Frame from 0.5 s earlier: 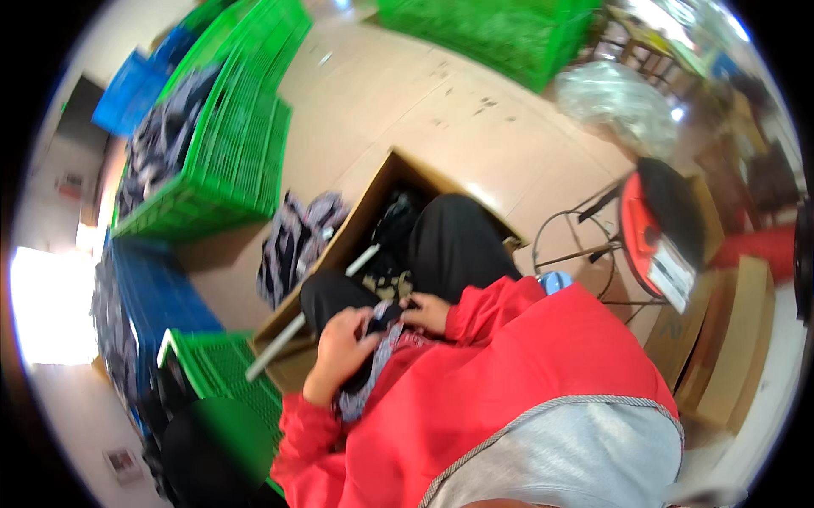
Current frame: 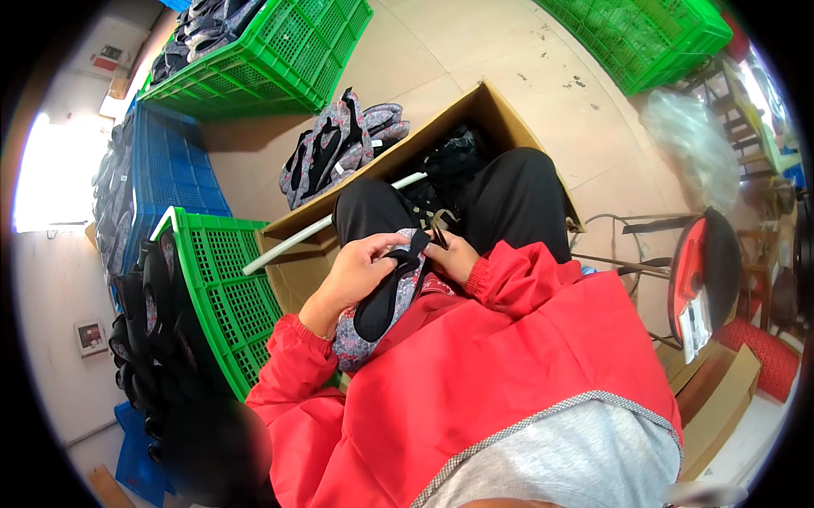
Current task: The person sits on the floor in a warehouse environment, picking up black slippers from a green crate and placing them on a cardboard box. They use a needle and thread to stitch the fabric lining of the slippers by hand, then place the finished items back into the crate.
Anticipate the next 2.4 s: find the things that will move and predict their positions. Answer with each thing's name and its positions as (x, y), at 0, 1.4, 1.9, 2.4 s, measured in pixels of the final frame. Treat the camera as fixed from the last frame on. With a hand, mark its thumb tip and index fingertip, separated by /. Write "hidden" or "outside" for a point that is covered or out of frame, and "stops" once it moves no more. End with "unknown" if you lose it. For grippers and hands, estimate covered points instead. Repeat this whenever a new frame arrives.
floral slipper upper with black lining and strap: (384, 300) (393, 288) stops
left hand: (393, 263)/(405, 245) (415, 222)/(413, 232) (416, 218)/(419, 228) (421, 219)/(424, 227)
right hand: (424, 246)/(417, 242) (464, 218)/(452, 228) (438, 239)/(440, 247) (430, 235)/(436, 246)

